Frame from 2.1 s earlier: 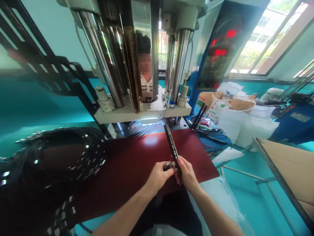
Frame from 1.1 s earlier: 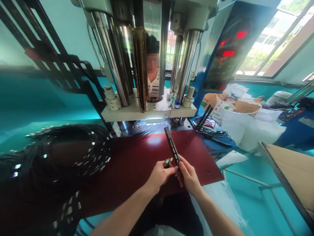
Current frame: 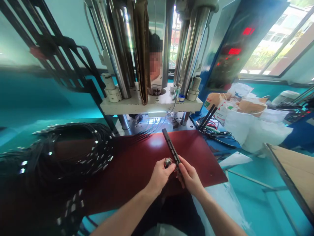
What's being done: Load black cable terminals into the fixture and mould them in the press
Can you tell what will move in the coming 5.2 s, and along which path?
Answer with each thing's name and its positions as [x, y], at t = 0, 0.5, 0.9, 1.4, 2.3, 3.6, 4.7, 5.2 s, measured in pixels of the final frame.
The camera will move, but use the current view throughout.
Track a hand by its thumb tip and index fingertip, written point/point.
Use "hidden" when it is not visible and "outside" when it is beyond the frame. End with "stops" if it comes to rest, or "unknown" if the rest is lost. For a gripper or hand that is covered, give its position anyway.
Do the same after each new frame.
bunch of black cables with terminals: [167, 174] [161, 173] [162, 175] [158, 175] [160, 176] [160, 175] [153, 173] [158, 176]
left hand: [176, 164]/[172, 169] [170, 161]/[166, 165] [173, 162]/[169, 167] [163, 158]/[161, 160] [165, 157]/[164, 166] [165, 155]/[164, 163] [149, 150]/[154, 155] [149, 147]/[149, 155]

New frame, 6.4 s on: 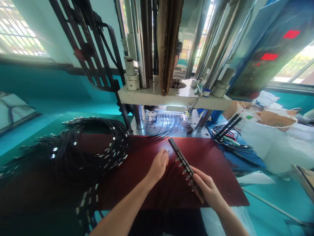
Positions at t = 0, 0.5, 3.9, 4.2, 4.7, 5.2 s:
slotted metal fixture bar: [186, 168] [183, 169] [207, 176] stops
slotted metal fixture bar: [171, 115] [171, 115] [170, 119] [177, 136] [191, 159] [192, 158]
bunch of black cables with terminals: [174, 184] [172, 182] [173, 163] hidden hidden hidden
bunch of black cables with terminals: [163, 134] [163, 134] [175, 140] [185, 158] [196, 183] [197, 184]
thin plastic sprue: hidden hidden hidden hidden [217, 153] [245, 181]
left hand: [168, 151]/[166, 159] [174, 156]/[175, 162] [178, 135]/[180, 137] [192, 153]/[196, 155] [203, 179]/[206, 182] [204, 186]/[204, 188]
right hand: [193, 174]/[186, 167] [191, 175]/[184, 167] [187, 108]/[185, 110] [199, 131]/[199, 135] [218, 159]/[218, 164] [243, 183]/[232, 175]

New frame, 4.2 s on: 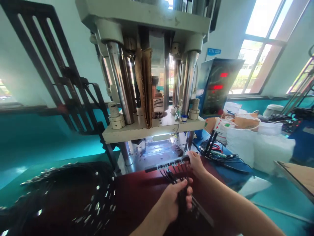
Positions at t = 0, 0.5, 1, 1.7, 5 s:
slotted metal fixture bar: [200, 211] [200, 211] [200, 211] [200, 211] [194, 202]
slotted metal fixture bar: [168, 164] [186, 188] [187, 185] [181, 183] [203, 179]
bunch of black cables with terminals: [180, 189] [197, 216] [198, 218] [190, 216] hidden
thin plastic sprue: hidden [209, 170] [241, 194] hidden hidden
left hand: [186, 179]/[190, 181] [203, 208]/[206, 211] [206, 216]/[208, 219] [201, 220]/[203, 226] unknown
right hand: [187, 152]/[189, 156] [211, 177]/[214, 183] [240, 197]/[229, 191] [199, 189]/[197, 189] [212, 225]/[202, 208]

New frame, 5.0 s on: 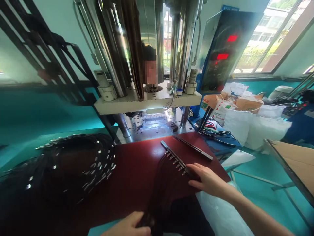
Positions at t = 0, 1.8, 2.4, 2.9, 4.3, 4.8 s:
slotted metal fixture bar: [177, 159] [161, 129] [161, 131] [160, 133] hidden hidden
bunch of black cables with terminals: hidden [161, 146] [163, 149] [164, 150] [160, 132] [161, 135]
right hand: [194, 180]/[188, 169] [175, 134]/[168, 132] stops

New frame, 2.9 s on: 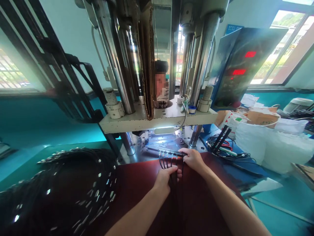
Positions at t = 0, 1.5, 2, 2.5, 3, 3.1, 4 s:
slotted metal fixture bar: [168, 153] hidden hidden [162, 136] stops
bunch of black cables with terminals: [172, 177] [168, 151] [168, 155] [166, 163] stops
left hand: [177, 167]/[178, 167] [170, 141]/[173, 142] [171, 142]/[174, 144] [157, 149]/[155, 146] outside/[76, 209] outside/[73, 203] [140, 206]/[145, 184]

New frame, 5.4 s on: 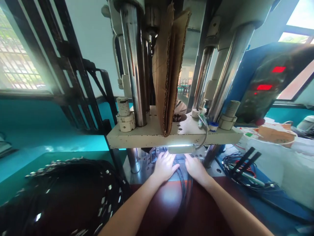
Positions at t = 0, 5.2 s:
left hand: [179, 165]/[178, 154] [184, 161]/[183, 151]

